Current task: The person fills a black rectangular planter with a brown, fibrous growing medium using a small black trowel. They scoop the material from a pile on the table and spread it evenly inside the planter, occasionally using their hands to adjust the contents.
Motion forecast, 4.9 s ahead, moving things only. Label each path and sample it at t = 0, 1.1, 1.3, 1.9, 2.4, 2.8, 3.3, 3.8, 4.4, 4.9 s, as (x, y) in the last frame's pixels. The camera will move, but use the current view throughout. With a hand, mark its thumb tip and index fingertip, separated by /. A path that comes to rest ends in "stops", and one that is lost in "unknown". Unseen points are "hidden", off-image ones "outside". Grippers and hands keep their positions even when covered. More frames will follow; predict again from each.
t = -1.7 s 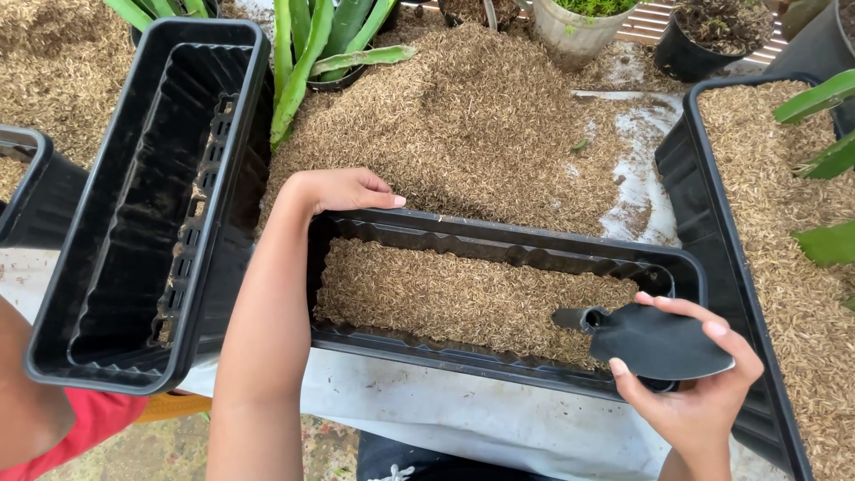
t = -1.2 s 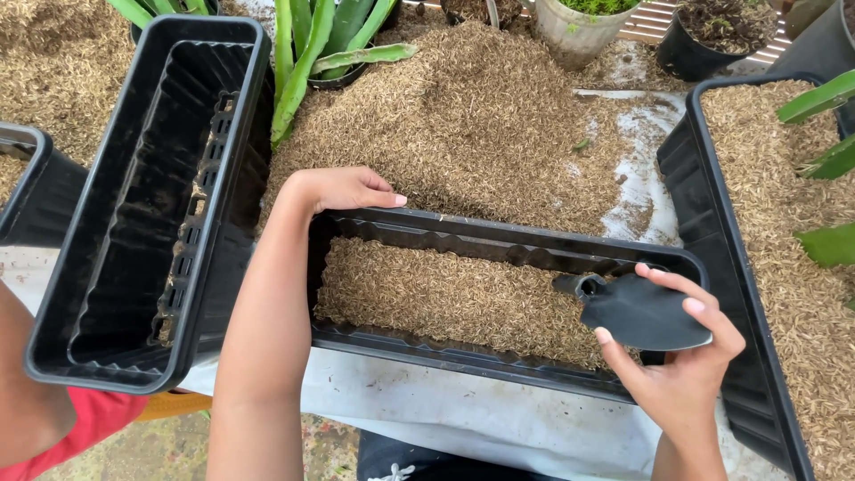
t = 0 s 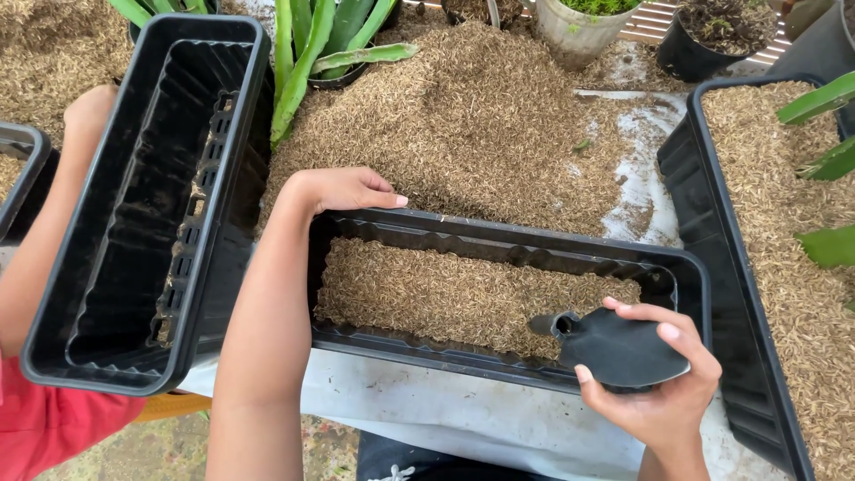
small black trowel: (604, 343) (571, 306) (566, 302) (550, 329) (581, 317) (508, 300) (517, 299) (655, 144) (594, 121) (543, 146)
left hand: (407, 200)/(371, 208) (408, 202)/(376, 214) (408, 200)/(376, 214) (408, 201)/(377, 215) (409, 201)/(383, 219) (404, 196)/(394, 211) (404, 198)/(392, 212) (406, 202)/(389, 224) (404, 201)/(388, 214) (404, 202)/(389, 216)
right hand: (578, 368)/(665, 332) (549, 334)/(619, 295) (544, 330)/(608, 294) (528, 358)/(595, 318) (557, 348)/(619, 292) (521, 336)/(483, 273) (585, 321)/(575, 295) (704, 198)/(733, 190) (611, 162)/(622, 138) (541, 158)/(541, 149)

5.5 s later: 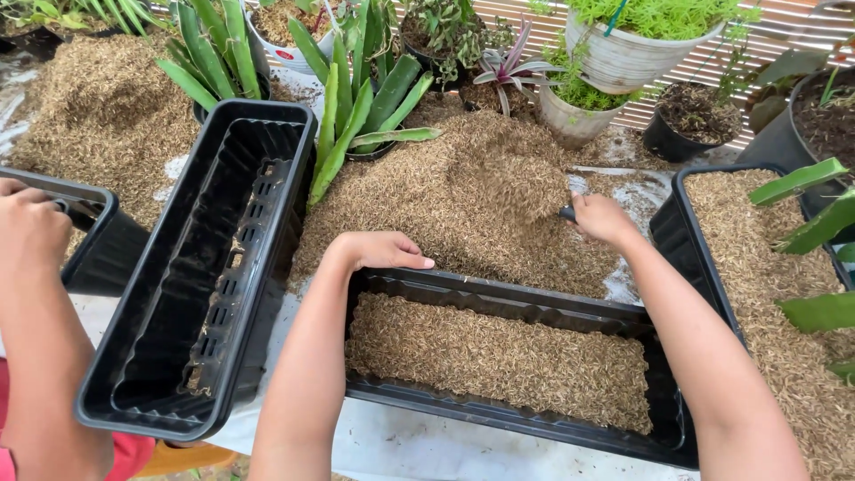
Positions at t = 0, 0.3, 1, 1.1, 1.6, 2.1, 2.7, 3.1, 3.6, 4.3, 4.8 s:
small black trowel: (564, 212) (581, 230) (466, 350) (456, 343) (423, 353) (418, 318) (440, 360) (436, 334) (483, 366) (486, 332) (494, 353)
right hand: (575, 199)/(569, 227) (598, 214)/(594, 244) (473, 341)/(486, 357) (453, 353)/(469, 351) (459, 368)/(471, 348) (445, 343)/(459, 323) (473, 380)/(482, 366) (462, 355)/(473, 356) (520, 376)/(524, 362) (519, 343)/(523, 333) (529, 353)/(533, 354)

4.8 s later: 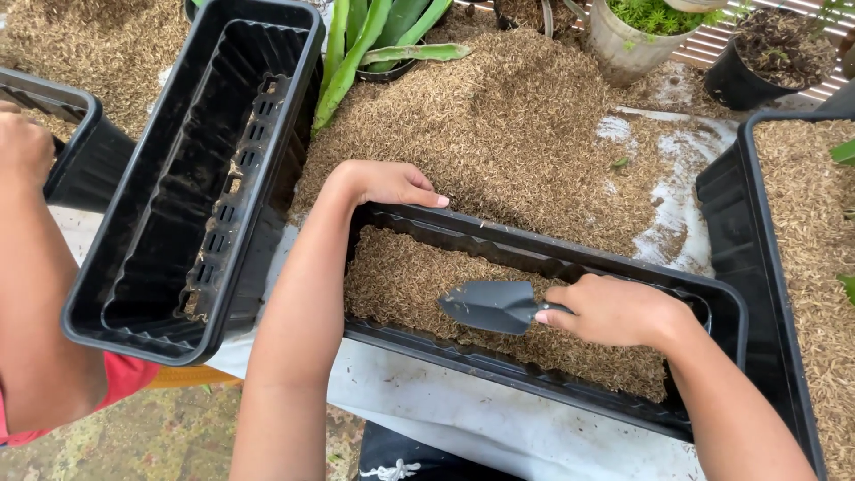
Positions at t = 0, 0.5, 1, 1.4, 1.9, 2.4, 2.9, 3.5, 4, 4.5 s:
small black trowel: (505, 307) (439, 279) (449, 310) (517, 326) (653, 206) (605, 204) (556, 176) (579, 164) (615, 187) (568, 297)
right hand: (545, 311)/(548, 312) (473, 303)/(479, 310) (483, 327)/(494, 316) (561, 341)/(567, 325) (689, 232)/(735, 246) (625, 215)/(636, 203) (549, 179)/(561, 188) (572, 169)/(581, 177) (622, 189)/(624, 205) (568, 311)/(590, 306)

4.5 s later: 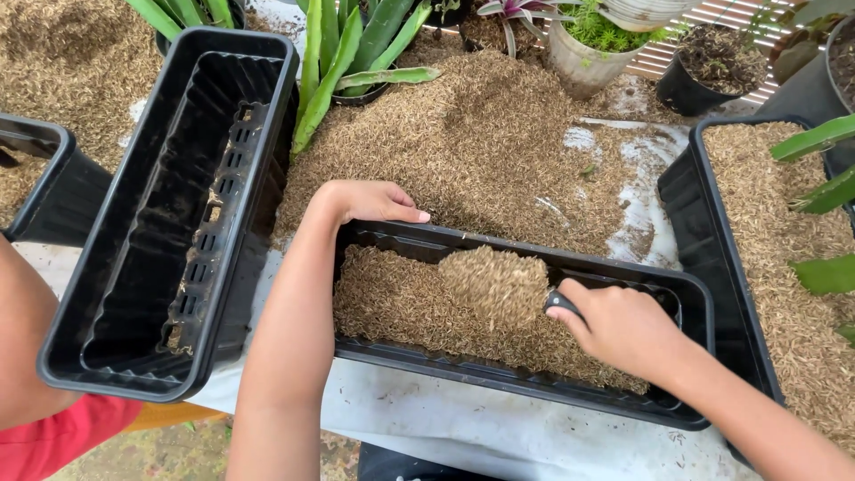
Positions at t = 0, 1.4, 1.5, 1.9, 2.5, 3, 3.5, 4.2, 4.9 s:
small black trowel: (550, 299) (539, 323) (549, 325) (619, 326) (620, 222) (541, 165) (540, 165) (619, 222) (616, 324)
right hand: (552, 313)/(572, 306) (583, 347)/(585, 336) (588, 353)/(600, 348) (673, 363)/(701, 349) (641, 230)/(662, 241) (549, 177)/(562, 180) (539, 167)/(551, 174) (630, 229)/(633, 237) (660, 375)/(691, 361)

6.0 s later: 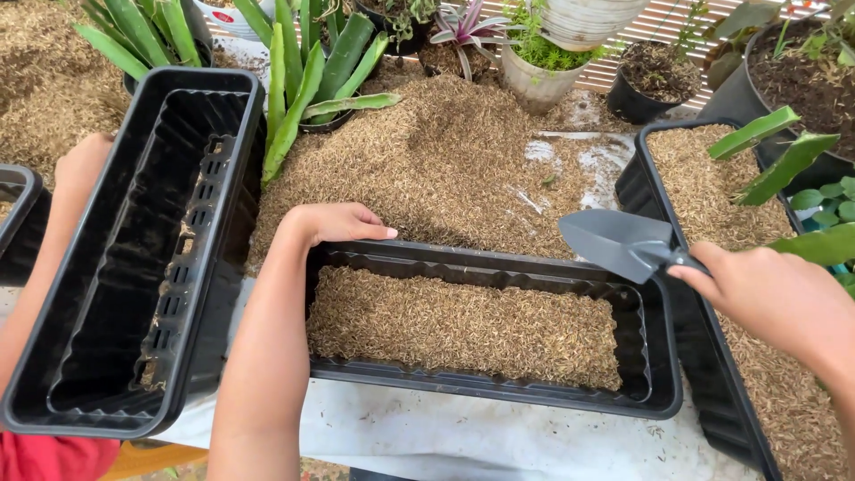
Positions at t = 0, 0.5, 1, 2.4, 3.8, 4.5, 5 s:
small black trowel: (631, 247) (543, 235) (492, 209) (654, 334) (564, 370) (571, 364) (497, 343)
right hand: (678, 274)/(714, 277) (560, 240)/(577, 250) (496, 209)/(509, 223) (685, 377)/(726, 377) (596, 406)/(619, 382) (601, 403)/(622, 379) (541, 364)/(563, 356)

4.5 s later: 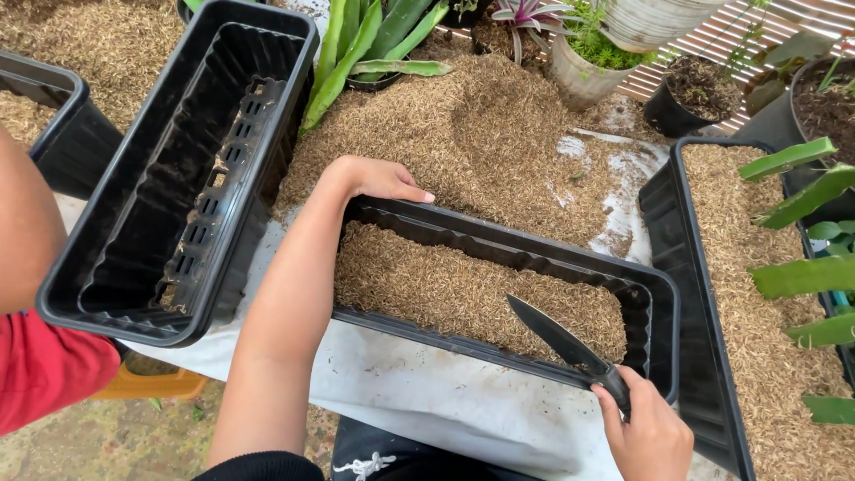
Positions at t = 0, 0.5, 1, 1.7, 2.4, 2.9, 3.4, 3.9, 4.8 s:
small black trowel: (574, 350) (508, 320) (481, 308) (408, 223) (400, 217) (394, 229) (389, 237) (389, 249) (393, 232)
left hand: (433, 197)/(419, 212) (433, 196)/(417, 215) (433, 201)/(419, 211) (427, 201)/(422, 210) (417, 205)/(417, 209) (428, 199)/(424, 210) stops
right hand: (598, 388)/(622, 370) (548, 345)/(570, 341) (498, 340)/(482, 280) (394, 255)/(435, 196) (387, 247)/(420, 196) (382, 259)/(414, 206) (379, 267)/(413, 204) (379, 282)/(408, 213) (380, 260)/(404, 202)

